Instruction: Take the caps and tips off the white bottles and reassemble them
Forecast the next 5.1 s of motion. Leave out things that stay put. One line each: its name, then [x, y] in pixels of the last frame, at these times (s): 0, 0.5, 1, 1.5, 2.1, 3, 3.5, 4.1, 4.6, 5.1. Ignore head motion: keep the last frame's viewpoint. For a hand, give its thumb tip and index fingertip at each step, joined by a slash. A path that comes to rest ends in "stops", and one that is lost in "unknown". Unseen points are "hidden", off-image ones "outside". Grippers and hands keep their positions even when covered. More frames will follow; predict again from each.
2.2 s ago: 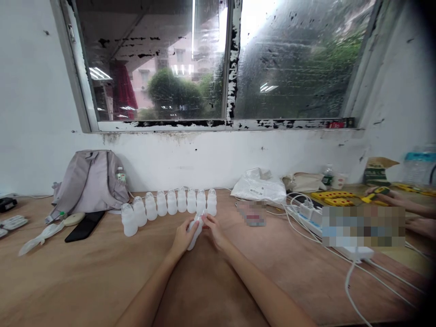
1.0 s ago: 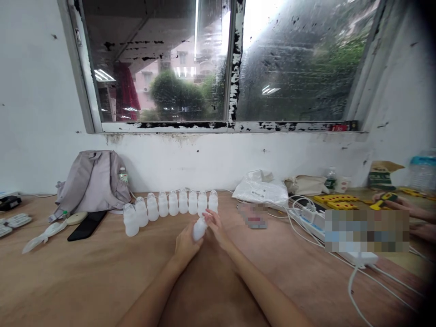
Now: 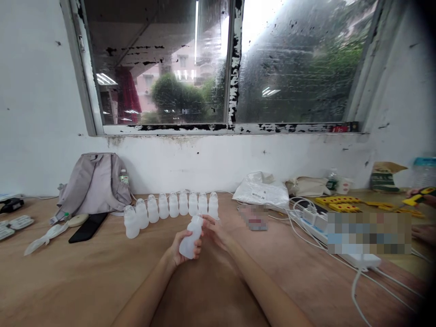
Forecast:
white bottle: [190, 240] [194, 244] [194, 244] [194, 242] [189, 230] [193, 228] [195, 225] [204, 218] [230, 212] [224, 212]
white screw ring: [198, 222] [202, 227] [202, 226] [208, 220] [203, 232] stops
clear silicone tip: hidden [205, 222] [206, 221] [212, 215] [205, 228] hidden hidden hidden [204, 232] [204, 232]
left hand: [192, 232]/[202, 236] [197, 238]/[205, 242] [198, 238]/[205, 243] [198, 236]/[205, 239] [194, 225]/[192, 224] [199, 230]/[193, 223] [201, 231]/[195, 220] [202, 232]/[195, 219] [203, 243]/[205, 231] [202, 244]/[204, 233]

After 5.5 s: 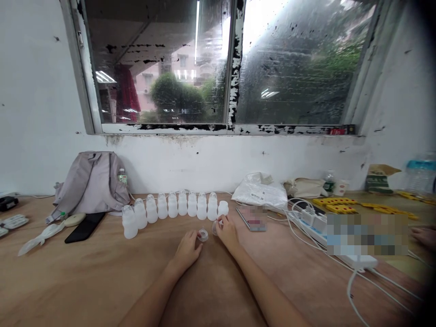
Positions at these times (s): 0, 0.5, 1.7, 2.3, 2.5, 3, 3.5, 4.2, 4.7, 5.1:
white screw ring: [202, 236] [198, 236] [171, 229] hidden hidden hidden hidden hidden hidden [158, 229]
clear silicone tip: [203, 233] [200, 234] [196, 234] [190, 225] [190, 225] [193, 228] [192, 229] [187, 230] stops
left hand: [201, 245]/[203, 239] [195, 242]/[198, 233] [173, 231]/[168, 225] [173, 232]/[169, 226] [169, 231]/[163, 223] [164, 231]/[160, 224] [164, 231]/[161, 226] [161, 233]/[164, 221] [166, 232]/[166, 221] [175, 227]/[178, 218]
right hand: [219, 221]/[217, 222] [200, 234]/[198, 234] [201, 234]/[200, 225] [203, 237]/[198, 238] [203, 237]/[198, 236] [197, 226]/[193, 225] [196, 233]/[192, 233] [198, 231]/[193, 222] [204, 219]/[200, 209] [213, 200]/[214, 195]

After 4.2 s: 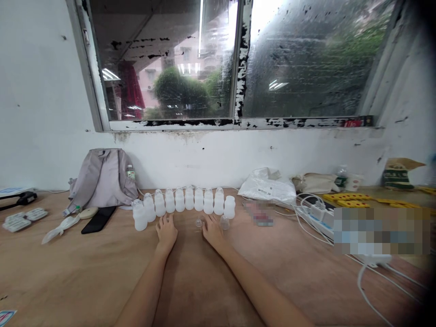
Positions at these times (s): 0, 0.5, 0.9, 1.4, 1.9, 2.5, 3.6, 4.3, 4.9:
white bottle: [219, 203] [219, 203] [218, 203] [208, 229] [213, 241] [204, 244] [199, 234] [206, 232] [192, 235]
clear dome cap: [219, 191] [219, 191] [220, 194] [216, 217] [220, 222] [218, 227] [235, 218] [235, 223] [235, 223]
white screw ring: hidden hidden hidden hidden hidden [214, 231] [202, 218] [213, 225] [199, 220]
left hand: [170, 226]/[172, 215] [174, 225]/[174, 215] [183, 220]/[185, 212] [215, 237]/[211, 219] [222, 238]/[221, 234] [207, 232]/[220, 241] [202, 223]/[209, 225] [207, 242]/[210, 231] [197, 231]/[205, 231]
right hand: [205, 225]/[200, 216] [211, 213]/[207, 204] [220, 195]/[220, 190] [211, 215]/[212, 216] [219, 212]/[224, 222] [221, 217]/[224, 226] [234, 211]/[236, 212] [207, 221]/[213, 231] [210, 215]/[209, 217]

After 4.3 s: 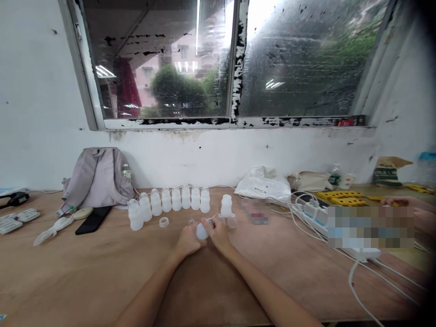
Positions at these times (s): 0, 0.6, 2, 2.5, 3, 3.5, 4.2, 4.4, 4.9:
white bottle: [202, 231] [189, 234] [210, 198] [210, 203] stops
white screw ring: [209, 223] [195, 219] [201, 243] [193, 226] [189, 224] [182, 222] hidden hidden hidden
clear silicone tip: [199, 212] [199, 212] [201, 239] [194, 223] [191, 221] [201, 221] [200, 223] [198, 223] [195, 222]
left hand: [203, 241]/[206, 230] [193, 230]/[202, 230] [205, 237]/[196, 217] [198, 231]/[196, 221] [192, 228]/[194, 219] [186, 225]/[182, 218] [174, 222]/[175, 219] stops
right hand: [203, 220]/[210, 230] [207, 214]/[205, 216] [217, 193]/[215, 192] [212, 199]/[212, 194] [194, 222]/[191, 223] [201, 223]/[195, 217] [203, 223]/[201, 219] [201, 225]/[199, 220] [201, 225]/[197, 220]

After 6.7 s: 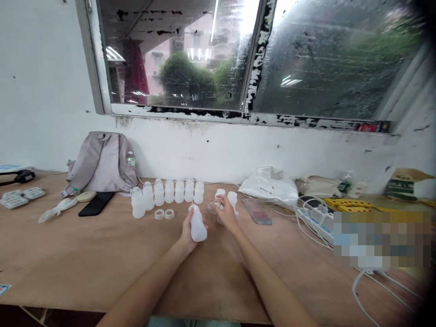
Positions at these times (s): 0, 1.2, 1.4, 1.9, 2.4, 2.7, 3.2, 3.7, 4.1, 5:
white bottle: [198, 226] [204, 232] [202, 234] [191, 226] [187, 214] [184, 208] [195, 211] [197, 196] [211, 192] [208, 190]
clear dome cap: [213, 208] hidden hidden hidden hidden hidden hidden [230, 205] stops
white screw ring: [194, 210] [207, 216] [207, 218] [199, 208] [209, 209] [202, 232] [202, 232] [202, 232] [202, 232] [187, 208]
clear silicone tip: hidden hidden hidden [203, 203] [213, 208] [202, 228] [202, 228] [202, 228] [202, 228] [190, 203]
left hand: [194, 208]/[203, 213] [211, 235]/[212, 225] [208, 234]/[211, 230] [191, 221]/[202, 221] [183, 205]/[197, 207] [180, 201]/[188, 202] [192, 204]/[193, 204] [196, 186]/[197, 189] [201, 208]/[199, 202] [188, 210]/[190, 204]
right hand: [213, 202]/[214, 199] [201, 208]/[202, 210] [200, 206]/[201, 208] [210, 202]/[206, 204] [215, 202]/[211, 203] [201, 220]/[198, 219] [199, 197]/[197, 196] [200, 181]/[199, 180] [208, 187]/[205, 182] [191, 204]/[189, 204]

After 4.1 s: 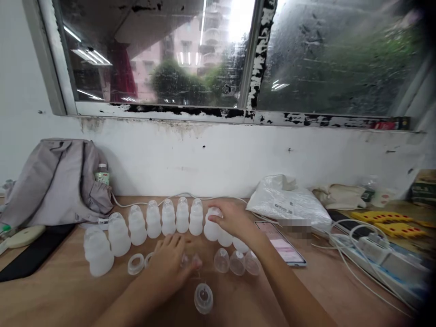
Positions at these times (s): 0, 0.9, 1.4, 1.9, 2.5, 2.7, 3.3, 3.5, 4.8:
clear dome cap: [197, 205] [197, 205] [197, 205] [197, 205] [197, 205] [197, 205] [197, 205] [199, 204] [234, 274]
white screw ring: [203, 299] [177, 260] [165, 259] [165, 264] [163, 263] [163, 262] hidden hidden [162, 264]
clear silicone tip: [204, 293] [181, 253] [202, 246] [205, 260] stops
left hand: [200, 264]/[195, 245] [178, 269]/[182, 251] [161, 268]/[168, 255] [160, 270]/[167, 260] [160, 272]/[168, 256] [162, 271]/[166, 259] [171, 265]/[174, 249] [181, 253]/[181, 222] unknown
right hand: [209, 217]/[204, 208] [183, 257]/[180, 255] [207, 249]/[201, 246] [212, 259]/[206, 258] [210, 262]/[202, 263] [208, 264]/[200, 261] [195, 208]/[197, 196] [194, 210]/[196, 203] [225, 264]/[228, 266]

